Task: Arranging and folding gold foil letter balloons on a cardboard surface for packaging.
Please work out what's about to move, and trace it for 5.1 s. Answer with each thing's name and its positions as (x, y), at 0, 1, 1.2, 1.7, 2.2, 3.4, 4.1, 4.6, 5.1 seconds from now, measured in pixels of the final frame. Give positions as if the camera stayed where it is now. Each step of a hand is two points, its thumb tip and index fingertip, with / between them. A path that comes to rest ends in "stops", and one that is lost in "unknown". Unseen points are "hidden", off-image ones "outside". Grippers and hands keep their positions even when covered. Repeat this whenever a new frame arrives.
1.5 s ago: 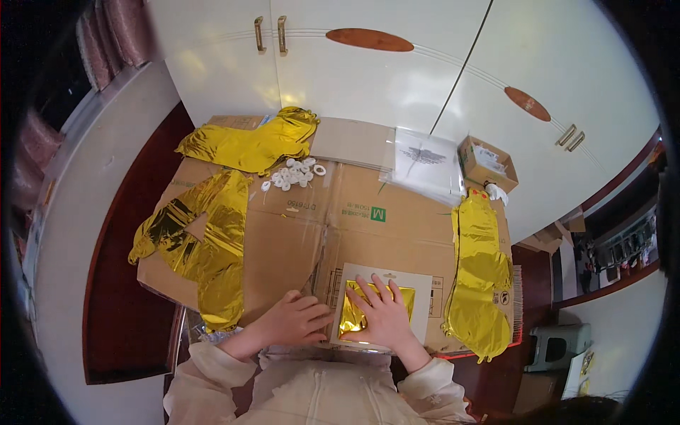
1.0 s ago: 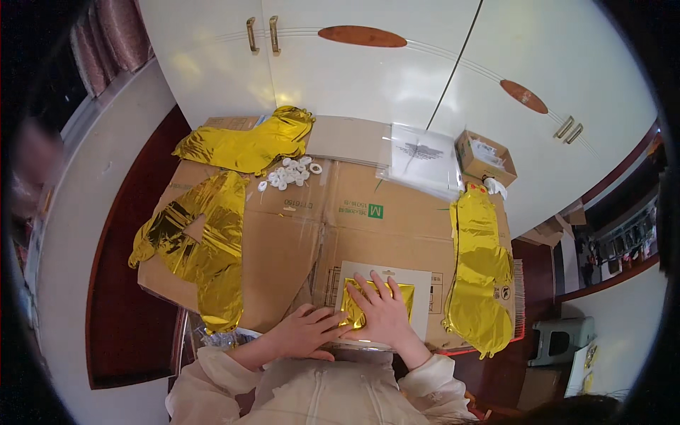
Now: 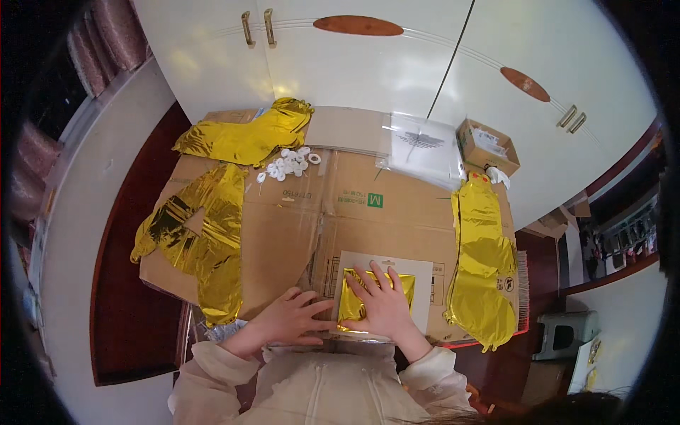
left hand: (321, 338)/(336, 325) (325, 341)/(333, 318) (324, 340)/(332, 316) (323, 339)/(334, 316) (328, 324)/(336, 304) (328, 332)/(335, 312) (328, 328)/(334, 319) (329, 333)/(336, 319) (335, 327)/(342, 298)

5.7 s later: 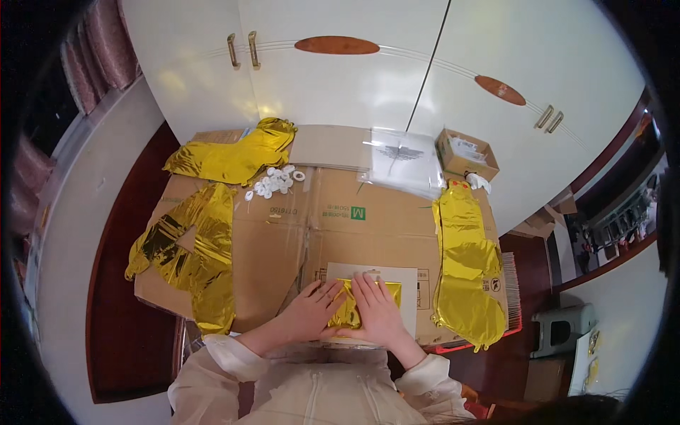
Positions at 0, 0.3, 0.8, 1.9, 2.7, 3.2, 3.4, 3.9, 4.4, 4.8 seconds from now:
folded gold foil balloon on backing card: (365, 305) (367, 306) (371, 310) (357, 319) (314, 319) (299, 305) (295, 294) (308, 277) (303, 292) (330, 308)
clear plastic bag with printed warning: hidden hidden hidden hidden (398, 162) (391, 221) (395, 232) (392, 235) (381, 237) (363, 241)
left hand: (339, 330)/(342, 293) (343, 335)/(341, 293) (347, 336)/(346, 295) (350, 354)/(358, 354) (304, 345)/(312, 346) (287, 336)/(294, 336) (287, 326)/(297, 328) (301, 303)/(311, 307) (291, 320)/(301, 324) (317, 334)/(324, 340)
right hand: (338, 330)/(356, 280) (368, 324)/(390, 279) (411, 314)/(421, 286) (377, 310)/(384, 285) (398, 188)/(401, 186) (366, 255)/(374, 251) (372, 268)/(379, 257) (369, 271)/(374, 257) (369, 266)/(371, 263) (355, 272)/(357, 268)

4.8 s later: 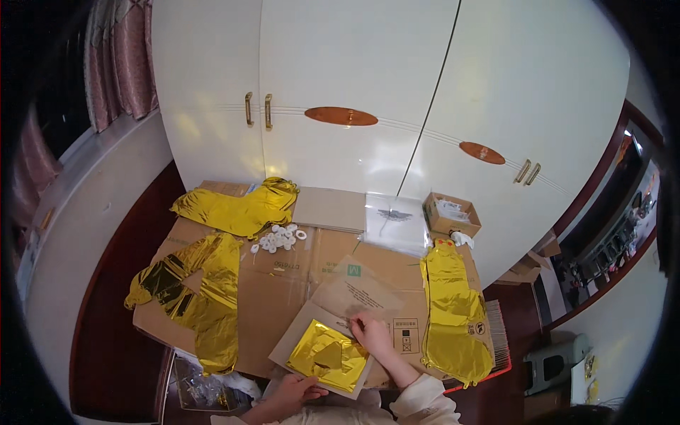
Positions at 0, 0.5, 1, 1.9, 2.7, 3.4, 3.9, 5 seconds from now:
folded gold foil balloon on backing card: (327, 354) (325, 354) (329, 341) (330, 327) (335, 325) (336, 322) (338, 313) (345, 302)
clear plastic bag with printed warning: (358, 294) (347, 302) (339, 315) (330, 326) (334, 326) (334, 324) (338, 316) (344, 303)
left hand: (315, 376)/(321, 382) (315, 376)/(321, 382) (322, 366)/(330, 370) (323, 355)/(331, 355) (301, 357)/(308, 346) (311, 352)/(318, 341) (320, 335)/(319, 326) (335, 326)/(329, 325)
right hand: (351, 322)/(353, 318) (343, 329)/(346, 327) (336, 345)/(337, 344) (330, 367)/(329, 358) (339, 361)/(334, 347) (341, 354)/(337, 344) (349, 339)/(347, 326) (361, 317)/(359, 309)

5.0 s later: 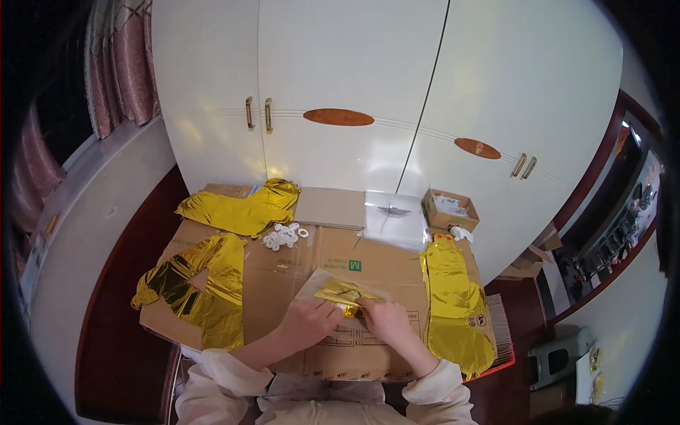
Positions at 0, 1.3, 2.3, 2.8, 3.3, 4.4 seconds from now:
folded gold foil balloon on backing card: (346, 295) (348, 318) stops
clear plastic bag with printed warning: (345, 296) (346, 320) stops
left hand: (337, 318)/(331, 317) (306, 349)/(301, 334) (306, 239)/(305, 243) (284, 351)/(281, 342) (299, 352)/(299, 343) (301, 350)/(300, 344)
right hand: (363, 310)/(360, 302) (348, 351)/(353, 331) (323, 329)/(331, 303) stops

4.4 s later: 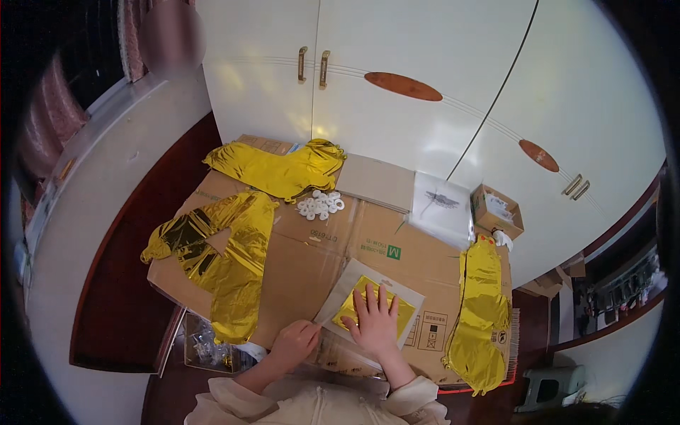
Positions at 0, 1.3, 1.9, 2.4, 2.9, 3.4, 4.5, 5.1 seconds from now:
left hand: (317, 334)/(318, 327) (312, 334)/(321, 324) (312, 336)/(318, 325) (313, 337)/(318, 326) (312, 337)/(320, 323) (314, 333)/(318, 327) (315, 360)/(317, 351) (317, 361)/(326, 342)
right hand: (344, 317)/(359, 291) (343, 323)/(348, 307) (342, 322)/(356, 300) (342, 322)/(355, 300) (342, 323)/(354, 299) (342, 322)/(354, 301) (340, 342)/(346, 318) (340, 342)/(347, 319)

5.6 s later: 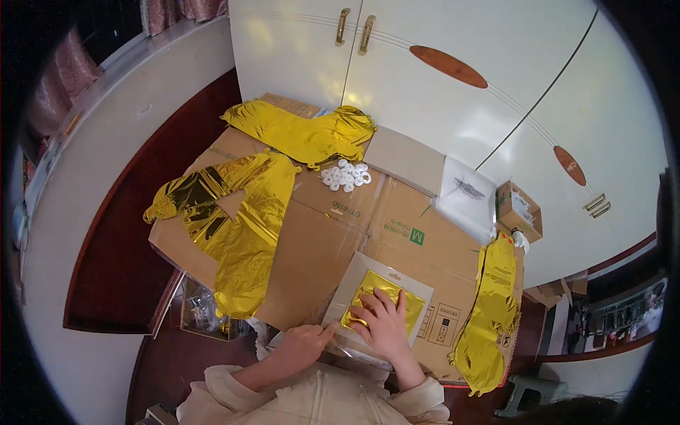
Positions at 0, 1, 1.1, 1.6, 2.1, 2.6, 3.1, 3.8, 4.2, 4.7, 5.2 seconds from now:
left hand: (321, 344)/(334, 323) (324, 341)/(333, 321) (324, 340)/(332, 319) (321, 342)/(334, 323) (312, 346)/(323, 328) (324, 335)/(323, 333) (320, 333)/(334, 324) (321, 334)/(334, 326) (319, 333)/(326, 327) (335, 313)/(356, 301) (338, 318)/(354, 316)

